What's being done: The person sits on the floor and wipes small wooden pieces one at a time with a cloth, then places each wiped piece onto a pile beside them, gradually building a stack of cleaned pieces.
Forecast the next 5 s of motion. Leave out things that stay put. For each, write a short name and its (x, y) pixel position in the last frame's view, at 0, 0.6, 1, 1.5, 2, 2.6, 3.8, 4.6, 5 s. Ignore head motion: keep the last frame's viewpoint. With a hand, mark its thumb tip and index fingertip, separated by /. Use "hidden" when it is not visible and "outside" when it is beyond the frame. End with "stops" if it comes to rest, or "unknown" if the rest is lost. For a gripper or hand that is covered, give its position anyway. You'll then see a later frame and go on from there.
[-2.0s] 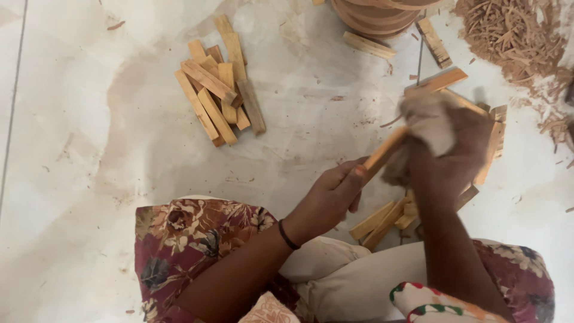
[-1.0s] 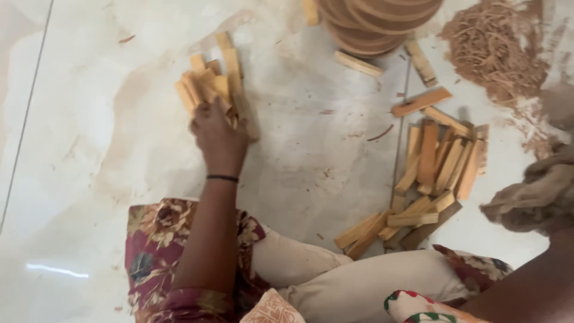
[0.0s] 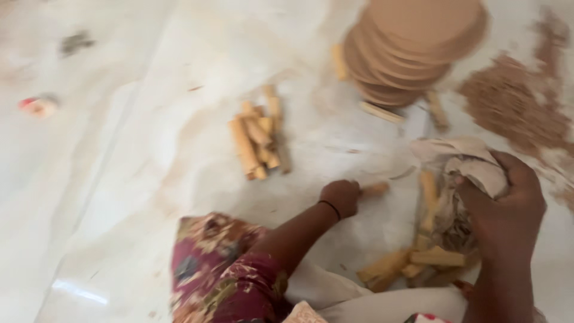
beige wiping cloth: (460, 184) (394, 184) (372, 202) (372, 206) (378, 208) (441, 179) (517, 216) (510, 196) (451, 161)
orange wooden piece with a gray-brown side: (370, 190) (341, 164) (328, 161) (340, 160) (353, 166) (379, 188) (263, 130) (279, 135) (279, 135)
pale cream wooden piece: (382, 112) (382, 112) (382, 112) (382, 112) (382, 112) (382, 112) (382, 112) (369, 137) (352, 175)
left hand: (356, 199)/(356, 193) (373, 177)/(382, 176) (373, 193)/(380, 190) (358, 193)/(354, 168) (357, 189)/(376, 188) (375, 220)/(377, 205) (275, 156)/(243, 136) (372, 144)/(375, 139) (357, 185)/(346, 173)
right hand: (462, 178)/(494, 158) (356, 187)/(374, 157) (358, 213)/(386, 181) (367, 214)/(388, 187) (377, 212)/(389, 185) (437, 179)/(460, 164) (563, 213)/(563, 200) (531, 193)/(539, 183) (461, 159)/(481, 138)

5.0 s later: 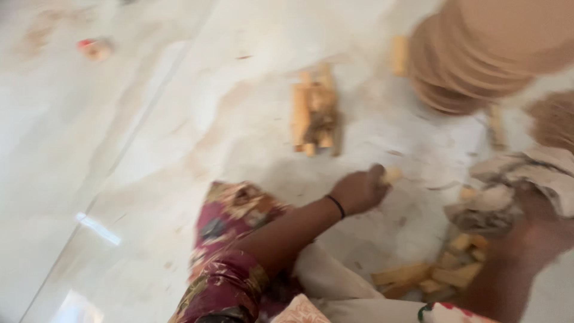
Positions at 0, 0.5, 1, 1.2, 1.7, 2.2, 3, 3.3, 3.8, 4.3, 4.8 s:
beige wiping cloth: (507, 184) (444, 219) (405, 219) (451, 220) (441, 213) (405, 212) (499, 219) outside outside outside (386, 209)
pale cream wooden piece: (388, 176) (381, 184) (409, 194) (414, 217) (407, 212) (397, 189) (371, 167) (318, 120) (331, 136) stops
long yellow wooden piece: (466, 237) (466, 237) (466, 237) (466, 237) (466, 237) (466, 237) (466, 237) (466, 237) (464, 240) (436, 208) (406, 178)
orange wooden piece with a dark brown side: (493, 219) (493, 219) (493, 219) (493, 219) (493, 219) (493, 219) (493, 219) (493, 219) (493, 219) (453, 193) (449, 188)
left hand: (387, 187)/(378, 173) (383, 175)/(392, 182) (402, 213)/(422, 207) (411, 219)/(427, 208) (403, 209)/(416, 202) (386, 196)/(397, 186) (369, 191)/(366, 184) (320, 138)/(312, 116) (446, 261)/(445, 239) (389, 224)/(402, 214) (377, 192)/(389, 195)
right hand: (519, 183)/(549, 166) (440, 223)/(477, 217) (390, 218)/(422, 197) (445, 207)/(472, 195) (435, 201)/(460, 188) (393, 217)/(415, 197) (499, 217)/(532, 211) outside outside outside (383, 210)/(397, 191)

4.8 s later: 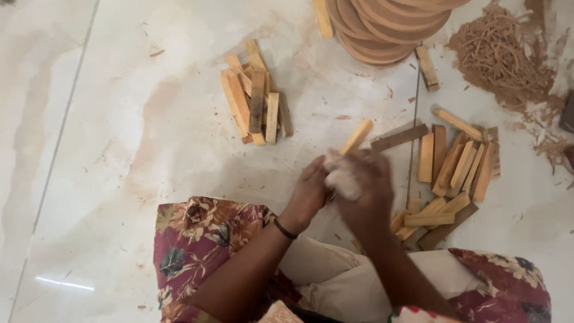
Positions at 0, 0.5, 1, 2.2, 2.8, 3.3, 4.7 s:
beige wiping cloth: (343, 176) (349, 172) (357, 166) (428, 157) (450, 152) hidden (367, 179)
long yellow wooden piece: (353, 142) (354, 139) (342, 149) (259, 102) (256, 111) stops
orange-brown wooden piece: (383, 238) (383, 238) (383, 238) (383, 238) (383, 238) hidden (348, 174)
left hand: (331, 162)/(343, 160) (332, 158)/(349, 158) (337, 173)/(333, 160) (275, 122)/(255, 113) (324, 176)/(327, 155) (414, 220)/(420, 206) (358, 154)/(362, 142)
right hand: (342, 177)/(349, 155) (340, 178)/(349, 156) (349, 172)/(362, 144) (431, 154)/(447, 139) (448, 151)/(450, 133) unknown

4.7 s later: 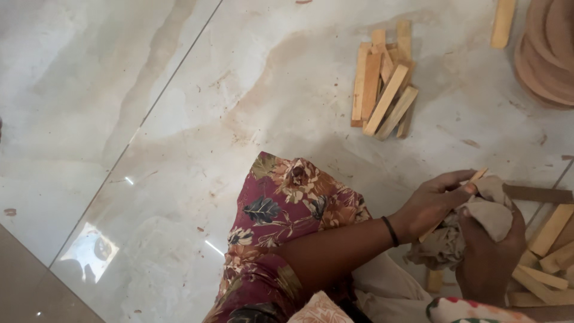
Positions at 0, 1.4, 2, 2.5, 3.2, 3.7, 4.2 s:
beige wiping cloth: (471, 220) (498, 213) (518, 215) (468, 202) (464, 190) (516, 201) (565, 215)
orange-brown wooden piece: (454, 205) (466, 217) (481, 183) (475, 183) (467, 177) (438, 114) (456, 166)
left hand: (467, 188)/(474, 177) (451, 191)/(470, 196) (424, 145)/(440, 149) (438, 153)/(452, 158) (426, 149)/(432, 162) (368, 95)/(365, 84) (402, 164)/(412, 121)
right hand: (466, 212)/(487, 196) (474, 202)/(503, 190) (552, 209)/(549, 188) (470, 196)/(512, 178) (458, 196)/(489, 172) (524, 195)/(559, 194) outside

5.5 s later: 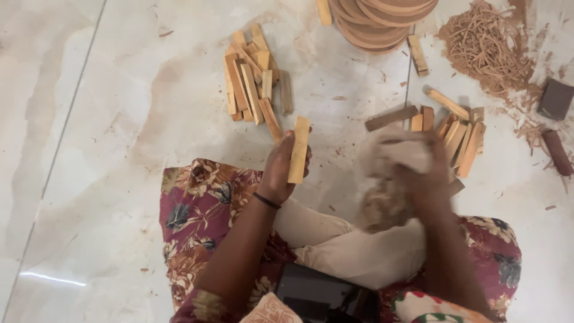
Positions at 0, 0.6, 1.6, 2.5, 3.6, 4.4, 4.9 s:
beige wiping cloth: (393, 170) (349, 167) (372, 146) (330, 166) (347, 162) (401, 146) (485, 172)
flat yellow wooden piece: (299, 150) (339, 166) (348, 174) (323, 152) (335, 138) (333, 137) (252, 100)
left hand: (290, 132)/(309, 133) (331, 154)/(347, 157) (344, 159)/(360, 166) (320, 142)/(333, 141) (338, 143)/(345, 139) (319, 152)/(324, 146) (281, 159)/(267, 120)
right hand: (393, 159)/(418, 130) (348, 160)/(346, 151) (368, 152)/(372, 137) (332, 169)/(331, 155) (343, 162)/(352, 143) (410, 140)/(422, 124) (511, 181)/(520, 170)

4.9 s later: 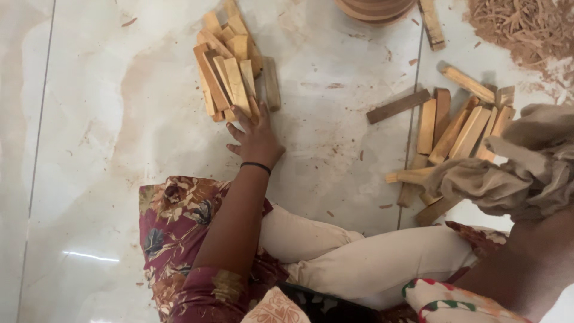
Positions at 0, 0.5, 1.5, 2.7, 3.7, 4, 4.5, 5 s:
beige wiping cloth: (511, 166) (532, 183) (374, 139) (356, 141) (418, 138) (525, 181) (530, 144) (385, 133)
orange wooden piece with a dark brown side: (398, 107) (398, 107) (307, 126) (357, 120) (207, 92) stops
orange-brown wooden piece: (255, 108) (253, 109) (248, 114) (248, 114) (246, 113) (235, 94) stops
flat yellow wooden piece: (238, 87) (236, 81) (232, 63) stops
thin pale yellow wooden piece: (418, 178) (418, 178) (418, 178) (418, 178) (418, 178) (418, 178) (370, 161) (318, 142)
left hand: (278, 148)/(259, 105) (259, 114)/(265, 83) (284, 125)/(304, 116) (341, 158)/(348, 137) (269, 149)/(263, 137) (269, 143)/(255, 119) (415, 188)/(419, 181) (302, 158)/(308, 139)
right hand: (544, 178)/(557, 164) (559, 201)/(572, 192) (379, 127)/(400, 105) (359, 148)/(357, 124) (433, 134)/(453, 114) (543, 156)/outside outside (383, 129)/(406, 102)

